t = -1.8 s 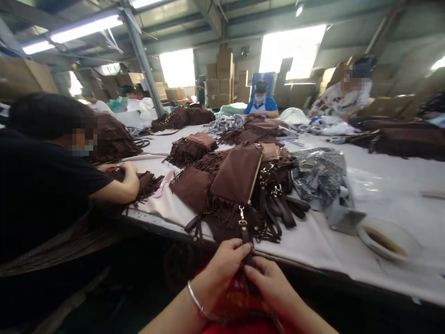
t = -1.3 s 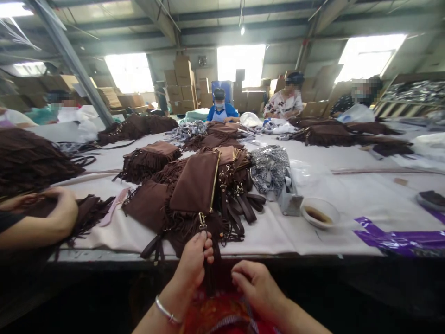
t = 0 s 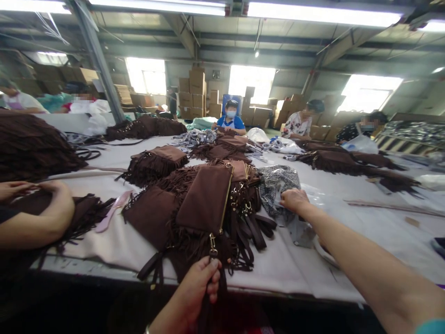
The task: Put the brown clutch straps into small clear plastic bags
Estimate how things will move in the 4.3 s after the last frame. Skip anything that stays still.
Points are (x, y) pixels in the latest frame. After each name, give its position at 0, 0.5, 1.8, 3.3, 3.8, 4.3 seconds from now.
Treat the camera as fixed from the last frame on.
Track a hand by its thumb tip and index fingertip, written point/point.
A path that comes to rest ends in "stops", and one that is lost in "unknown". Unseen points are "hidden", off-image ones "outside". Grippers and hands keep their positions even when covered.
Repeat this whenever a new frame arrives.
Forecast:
brown fringed clutch with wrist strap: (206, 199) (204, 205) (204, 211) (206, 207) (207, 214) (208, 220)
small clear plastic bag: hidden (270, 248) (234, 322) (228, 331) hidden hidden
left hand: (220, 261)/(219, 268) (219, 268)/(221, 267) (214, 288)/(215, 282) (228, 296)/(222, 302) unknown
right hand: (281, 202)/(284, 203) (269, 252)/(274, 254) (232, 311)/(239, 323) (227, 319)/(223, 320) unknown

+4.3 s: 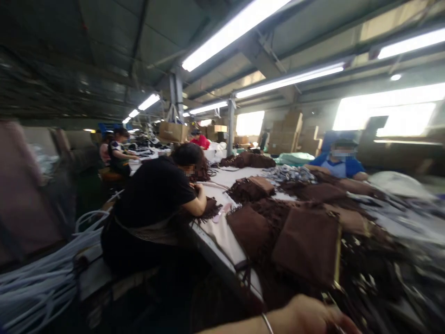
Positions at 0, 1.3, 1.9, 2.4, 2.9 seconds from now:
left hand: (334, 295)/(352, 322) (334, 312)/(343, 320) (322, 289)/(324, 303) (320, 302)/(324, 309) (316, 286)/(319, 296)
right hand: (315, 283)/(303, 270) outside (330, 314)/(329, 329) (323, 303)/(325, 312) (319, 321)/(314, 327)

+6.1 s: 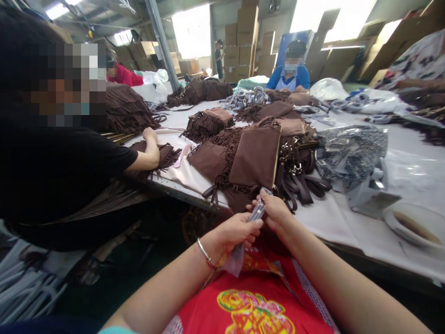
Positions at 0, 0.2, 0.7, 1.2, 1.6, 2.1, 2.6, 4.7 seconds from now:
small clear plastic bag: (245, 237) (251, 226) (244, 236) (246, 245) (243, 241) (239, 252) (240, 249) (254, 206)
left hand: (266, 222)/(260, 228) (257, 241)/(254, 248) (262, 206)/(263, 221) (257, 202)/(260, 218) (256, 206)/(258, 216) (255, 208)/(255, 219) (254, 213)/(254, 218) (255, 208)/(252, 218)
right hand: (260, 188)/(260, 197) (264, 188)/(263, 195) (262, 190)/(261, 199) (262, 184)/(265, 195) (264, 189)/(265, 198) (254, 210)/(253, 212) (257, 210)/(252, 213) (380, 201)/(377, 204)

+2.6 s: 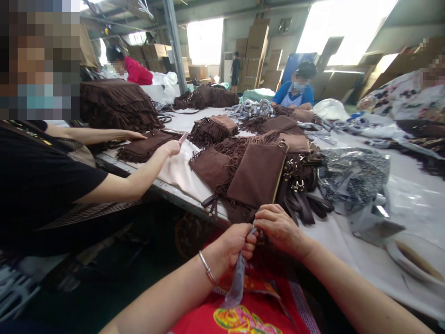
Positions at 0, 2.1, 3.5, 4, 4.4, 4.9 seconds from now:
small clear plastic bag: (240, 269) (256, 222) (253, 226) (246, 259) (242, 268) (243, 272)
left hand: (257, 230)/(257, 235) (258, 225)/(254, 235) (249, 231)/(252, 233) (253, 234)/(254, 236) (250, 240)/(255, 243) (251, 238)/(253, 253)
right hand: (260, 227)/(254, 230) (385, 229)/(382, 232) (254, 232)/(254, 237) (254, 236)/(255, 236) (252, 240)/(254, 239) (250, 242)/(250, 246)

